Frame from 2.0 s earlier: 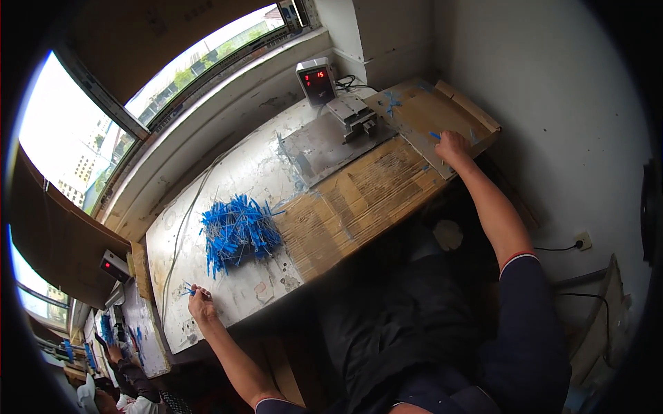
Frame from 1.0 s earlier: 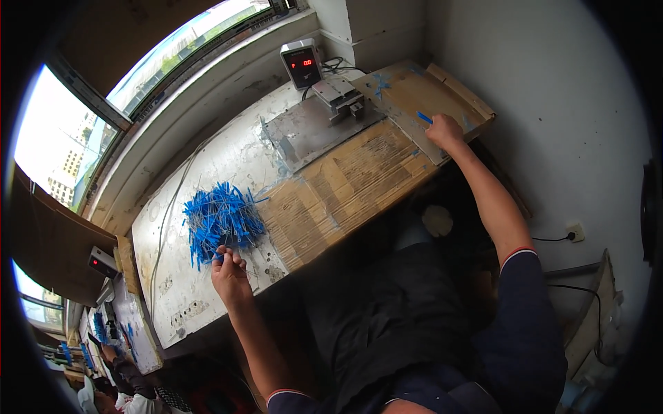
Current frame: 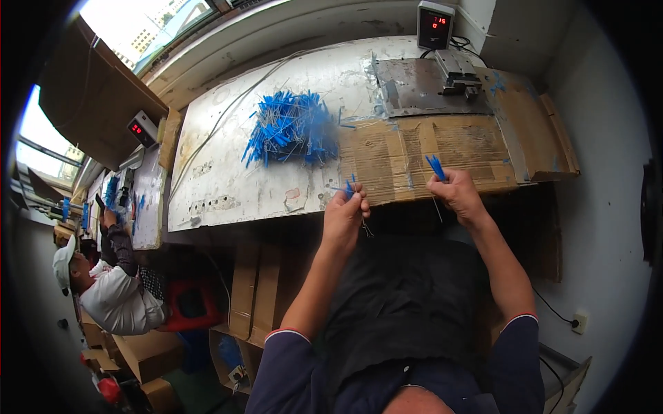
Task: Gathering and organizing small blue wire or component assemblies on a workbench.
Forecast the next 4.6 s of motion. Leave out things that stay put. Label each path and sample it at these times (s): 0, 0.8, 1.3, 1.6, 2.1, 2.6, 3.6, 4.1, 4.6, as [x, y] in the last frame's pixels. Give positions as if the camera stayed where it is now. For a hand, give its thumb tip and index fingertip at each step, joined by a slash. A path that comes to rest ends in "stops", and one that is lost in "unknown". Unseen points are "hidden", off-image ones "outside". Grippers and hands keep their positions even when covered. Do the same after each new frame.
aligned bundle of blue-tipped wires: [437, 171] [322, 231] [452, 117] [496, 122] [481, 139] [474, 142] [464, 134] [474, 142] [398, 122]
small bunch of bent blue-tipped wires: [350, 191] [244, 317] hidden hidden hidden hidden hidden hidden hidden
left hand: [358, 193]/[359, 185] [244, 312]/[247, 311] [267, 324]/[267, 323] [342, 288]/[344, 287] [373, 284]/[375, 282] [341, 271]/[341, 266] [323, 240]/[326, 237] [316, 150]/[318, 141] [296, 140]/[296, 135]
right hand: [433, 184]/[437, 188] [322, 242]/[324, 245] [437, 128]/[431, 127] [483, 124]/[479, 122] [473, 141]/[464, 142] [466, 144]/[459, 145] [459, 138]/[452, 143] [465, 146]/[457, 146] [390, 129]/[391, 132]

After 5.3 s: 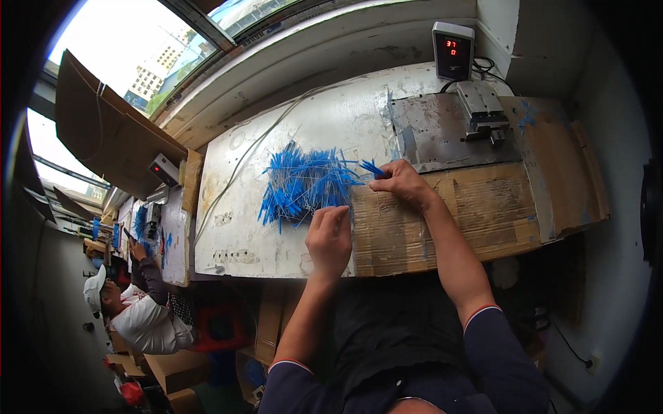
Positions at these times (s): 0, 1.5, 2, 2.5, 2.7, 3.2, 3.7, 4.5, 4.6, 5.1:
aligned bundle of blue-tipped wires: [374, 170] [429, 170] [434, 164] [436, 164] [446, 161] [420, 181] [432, 169] [435, 165] [432, 168] [413, 159]
left hand: [343, 215]/[344, 209] [378, 183]/[380, 176] [370, 183]/[370, 177] [412, 198]/[413, 189] [410, 200]/[411, 191] [398, 186]/[396, 171] [389, 201]/[393, 194] [351, 171]/[354, 150] [349, 172]/[354, 154] [350, 162]/[359, 157]
right hand: [372, 187]/[376, 189] [419, 180]/[413, 186] [426, 171]/[419, 175] [426, 172]/[426, 179] [438, 171]/[436, 177] [414, 184]/[412, 182] [422, 175]/[417, 174] [426, 169]/[419, 168] [422, 173]/[416, 172] [406, 162]/[407, 153]

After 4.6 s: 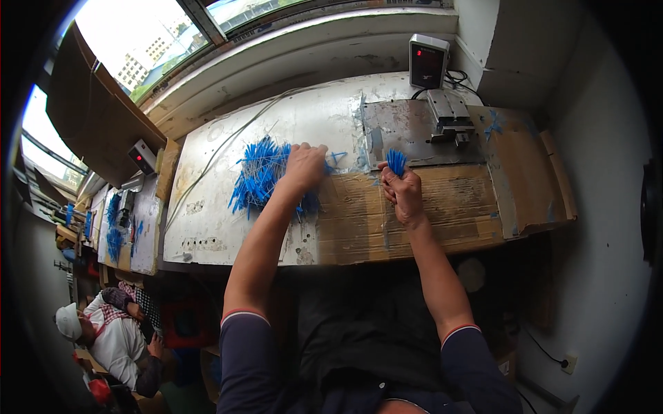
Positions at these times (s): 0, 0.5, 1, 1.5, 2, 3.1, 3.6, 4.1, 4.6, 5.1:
aligned bundle of blue-tipped wires: [397, 164] [379, 153] [379, 163] [372, 154] [395, 139] [412, 140] [412, 143] [416, 143] [409, 144] [408, 144]
small tangle of blue-tipped wires: hidden [340, 154] [325, 144] [314, 111] [342, 115] [357, 151] [371, 146] [367, 143] [351, 144] [339, 150]
left hand: [318, 166]/[324, 150] [319, 155]/[328, 151] [310, 151]/[322, 142] [302, 127]/[306, 115] [339, 125]/[343, 122] [361, 143]/[365, 142] [373, 141]/[379, 147] [362, 133]/[374, 141] [367, 143]/[367, 140] [353, 148]/[354, 145]
right hand: [386, 168]/[381, 167] [372, 156]/[373, 148] [372, 170]/[377, 173] [358, 160]/[351, 158] [380, 141]/[375, 141] [404, 136]/[398, 138] [394, 137]/[391, 140] [401, 137]/[398, 140] [393, 139]/[390, 144] [390, 143]/[390, 144]

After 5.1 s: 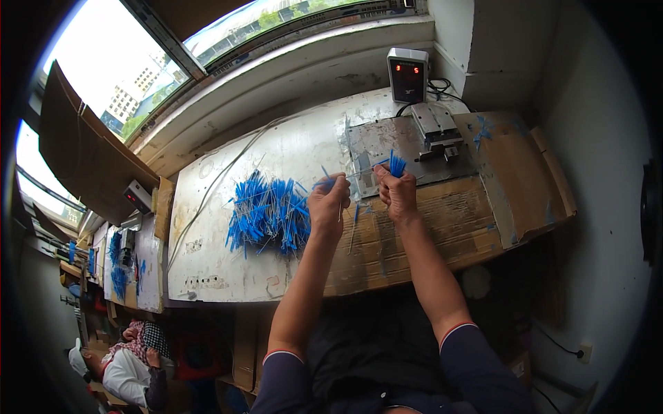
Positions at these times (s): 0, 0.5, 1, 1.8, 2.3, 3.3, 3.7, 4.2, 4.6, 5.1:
large pile of blue-tipped wires: [268, 213] [268, 213] [268, 213] [268, 213] [268, 213] [268, 213] [268, 213] [266, 211] [255, 198] [252, 198]
aligned bundle of blue-tipped wires: [397, 167] [394, 166] [411, 162] [365, 175] [379, 169] [384, 167] [370, 173] [375, 169] [385, 170] [364, 173]
small tangle of blue-tipped wires: [327, 182] [307, 183] [332, 188] hidden hidden hidden hidden hidden hidden hidden
left hand: [341, 178]/[343, 174] [320, 178]/[321, 173] [344, 187]/[347, 183] [344, 184]/[337, 162] [349, 187]/[345, 160] [357, 219]/[348, 216] [352, 184]/[349, 186] [308, 226]/[291, 207] [279, 220]/[274, 196] [304, 212]/[302, 202]
right hand: [378, 168]/[378, 169] [377, 170]/[371, 172] [397, 158]/[391, 160] [360, 180]/[360, 185] [369, 172]/[368, 175] [371, 171]/[369, 173] [362, 178]/[360, 181] [364, 172]/[363, 177] [366, 174]/[364, 173] [354, 181]/[354, 187]

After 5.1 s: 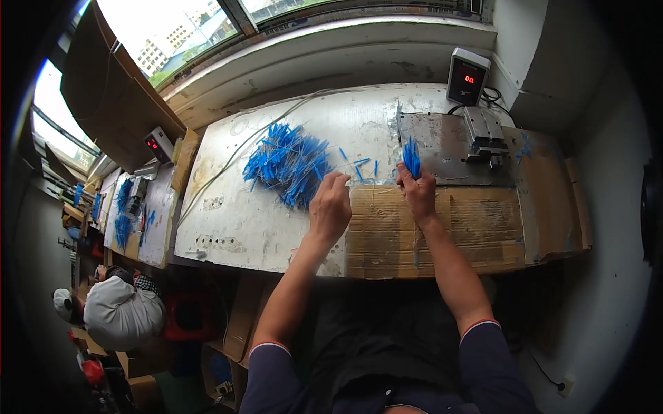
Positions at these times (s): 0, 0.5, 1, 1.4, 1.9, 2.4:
few loose blue-tipped wires: [362, 168] [362, 168] [356, 165] [357, 164] [363, 167] [354, 155]
left hand: [345, 188]/[345, 177] [346, 172]/[341, 175] [345, 160]/[340, 157] [352, 165]/[341, 163] [365, 179]/[349, 178] [354, 167]/[343, 165]

